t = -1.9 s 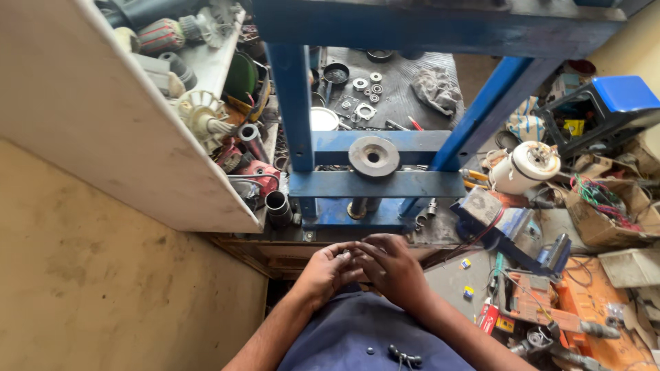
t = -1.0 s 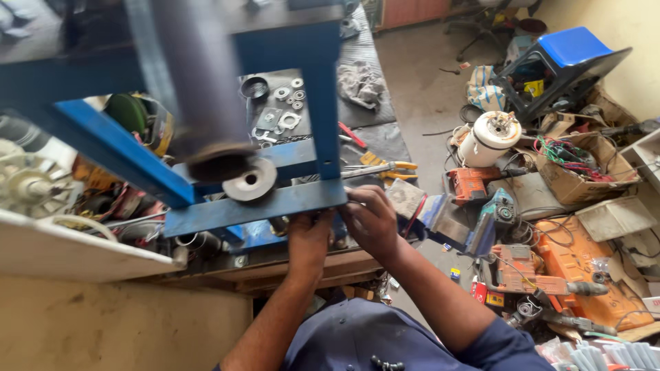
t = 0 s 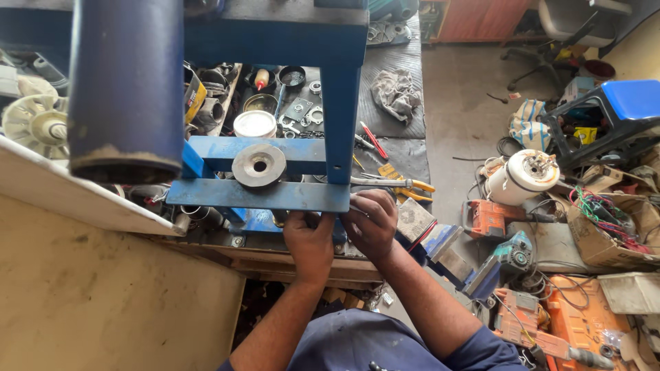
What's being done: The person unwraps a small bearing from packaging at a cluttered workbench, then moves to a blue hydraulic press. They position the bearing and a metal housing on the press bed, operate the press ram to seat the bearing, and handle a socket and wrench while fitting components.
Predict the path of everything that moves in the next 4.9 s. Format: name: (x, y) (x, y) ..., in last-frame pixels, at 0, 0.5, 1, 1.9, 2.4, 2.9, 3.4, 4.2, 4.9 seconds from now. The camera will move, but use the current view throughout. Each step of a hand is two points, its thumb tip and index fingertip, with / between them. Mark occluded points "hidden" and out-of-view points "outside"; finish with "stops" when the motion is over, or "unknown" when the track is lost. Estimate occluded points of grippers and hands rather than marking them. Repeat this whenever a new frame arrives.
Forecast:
left hand: (333, 206)/(327, 211) (321, 220)/(316, 226) (246, 259)/(246, 248) (220, 198)/(202, 196) (220, 197)/(201, 194) (210, 196)/(199, 199) (210, 196)/(198, 195) (205, 196)/(167, 201) (200, 201)/(164, 186)
right hand: (341, 208)/(346, 209) (342, 199)/(359, 190) (350, 201)/(361, 202) (231, 233)/(226, 198) (223, 220)/(224, 143) (221, 213)/(216, 137) (213, 210)/(207, 130) (211, 214)/(211, 131) (215, 215)/(214, 130)

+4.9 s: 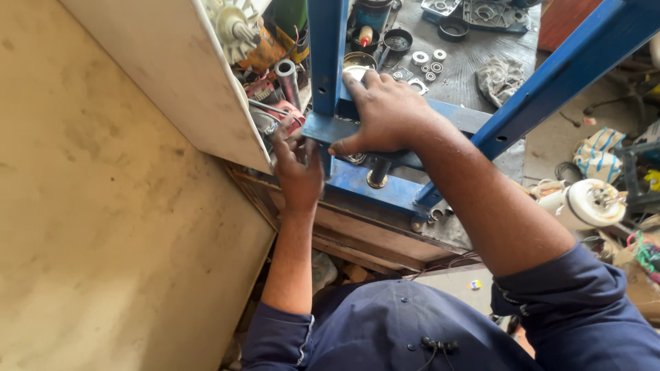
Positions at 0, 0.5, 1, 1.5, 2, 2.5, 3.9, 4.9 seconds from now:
metal connecting rod with ring end: hidden hidden hidden hidden (457, 175) hidden (442, 171) (460, 172)
wide steel cylinder: hidden hidden hidden hidden (402, 132) (397, 147) (441, 179) (441, 179)
left hand: (316, 140)/(289, 115) (341, 140)/(312, 101) (328, 138)/(321, 110) (365, 197)/(351, 178) (372, 199)/(368, 181) (368, 204)/(362, 189) (374, 197)/(364, 186) (450, 216)/(456, 209)
right hand: (334, 157)/(352, 70) (347, 158)/(364, 76) (360, 163)/(367, 82) (656, 166)/(609, 157) (423, 113)/(421, 108) (395, 132)/(402, 130) (467, 195)/(458, 186) (486, 179)/(483, 173)

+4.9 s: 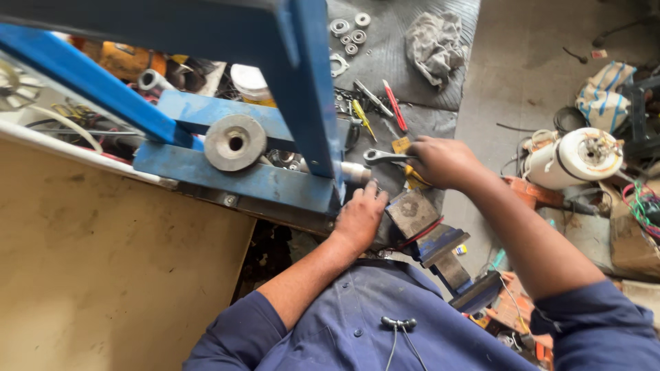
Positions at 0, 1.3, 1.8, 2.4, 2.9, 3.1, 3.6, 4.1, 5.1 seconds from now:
long thick-walled steel tube: (158, 83) (158, 83) (158, 83) (158, 83) (158, 83) (158, 83) (168, 95) (220, 72) (246, 102)
metal connecting rod with ring end: (390, 157) (319, 262) (311, 257) (266, 243) (204, 236) (206, 254) (205, 271) (220, 255) (203, 233)
small chrome socket: hidden hidden (194, 207) (215, 231) (222, 261) hidden hidden hidden hidden
left hand: (375, 208)/(381, 200) (186, 176)/(175, 164) (189, 189)/(190, 182) (217, 245)/(231, 216) (209, 240)/(214, 247) (210, 258)/(213, 256) (211, 272)/(215, 269) (224, 261)/(231, 249) (200, 237)/(209, 213)
right hand: (411, 165)/(412, 157) (332, 271)/(334, 262) (312, 276)/(314, 270) (259, 269)/(264, 261) (187, 53)/(187, 40) (159, 81)/(146, 61) (164, 72)/(168, 61) (232, 59)/(257, 35) (238, 129)/(261, 63)

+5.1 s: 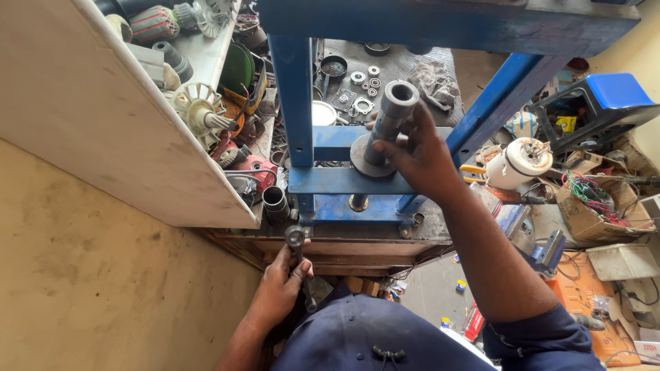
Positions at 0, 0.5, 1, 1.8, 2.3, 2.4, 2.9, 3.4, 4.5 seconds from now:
steel disc with center hole: (371, 158) (374, 156) (341, 155) stops
long thick-walled steel tube: (389, 124) (419, 120) (395, 129) (385, 135) (382, 153) stops
metal connecting rod with ring end: (301, 263) (312, 264) (295, 273) (298, 273) (293, 276) (293, 276) (301, 274) (302, 274) (333, 267)
left hand: (308, 263)/(307, 240) (319, 264)/(320, 243) (303, 274)/(300, 254) (306, 277)/(303, 257) (301, 278)/(298, 260) (302, 278)/(298, 260) (308, 277)/(306, 259) (312, 275)/(310, 268) (351, 256)/(350, 260)
right hand: (379, 146)/(400, 94) (400, 141)/(424, 111) (372, 143)/(410, 110) (371, 159)/(389, 125) (388, 154)/(389, 129) (380, 171)/(385, 132) (377, 170)/(381, 122) (380, 172)/(391, 125) (387, 171)/(380, 164)

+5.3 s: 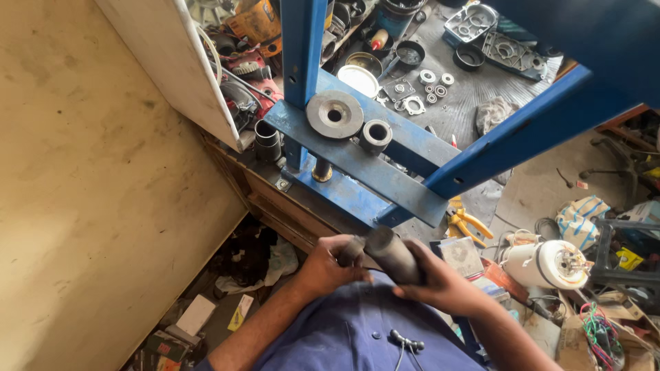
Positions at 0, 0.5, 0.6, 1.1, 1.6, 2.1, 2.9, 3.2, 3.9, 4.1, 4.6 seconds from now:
metal connecting rod with ring end: (351, 254) (327, 187) (334, 183) (345, 182) hidden hidden (385, 165) (432, 181) (432, 136) (434, 138) (443, 140)
wide steel cylinder: (393, 257) (359, 216) (363, 218) (365, 209) (367, 203) (366, 199) (360, 189) (357, 184) stops
small chrome socket: hidden hidden hidden hidden hidden hidden hidden (345, 108) (381, 75) (396, 71) (395, 96)
left hand: (371, 275)/(356, 265) (354, 200)/(340, 182) (359, 195)/(345, 183) (368, 184)/(360, 183) (376, 187)/(367, 178) (371, 183)/(365, 176) (410, 165)/(412, 143) (357, 126)/(378, 89) (396, 97)/(410, 41) (403, 97)/(411, 40) (394, 102)/(401, 77)
right hand: (399, 294)/(402, 242) (349, 231)/(365, 206) (349, 225)/(366, 202) (345, 209)/(371, 186) (353, 183)/(370, 165) (351, 177)/(381, 157) (357, 201)/(355, 187) (418, 205)/(432, 184) (438, 170)/(442, 144) (442, 172)/(445, 145) (449, 172)/(459, 146)

